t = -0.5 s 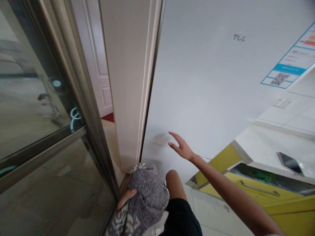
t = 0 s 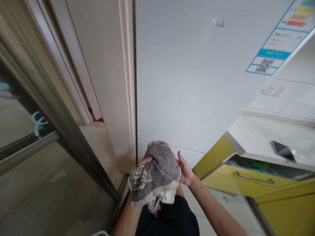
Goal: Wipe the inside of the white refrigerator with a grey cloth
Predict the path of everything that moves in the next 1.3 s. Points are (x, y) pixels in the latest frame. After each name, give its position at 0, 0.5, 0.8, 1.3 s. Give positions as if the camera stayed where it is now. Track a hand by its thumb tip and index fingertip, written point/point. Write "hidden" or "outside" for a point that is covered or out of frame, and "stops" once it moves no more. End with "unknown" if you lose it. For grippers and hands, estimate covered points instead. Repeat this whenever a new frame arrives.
grey patterned cloth: (157, 176) (170, 163) (175, 171) (202, 161)
left hand: (148, 165)/(148, 160) (167, 151)/(161, 144) (170, 150)/(167, 145) (183, 149)/(184, 142)
right hand: (177, 151)/(162, 162) (188, 157)/(185, 153) (174, 189)/(178, 156) (200, 159)/(206, 145)

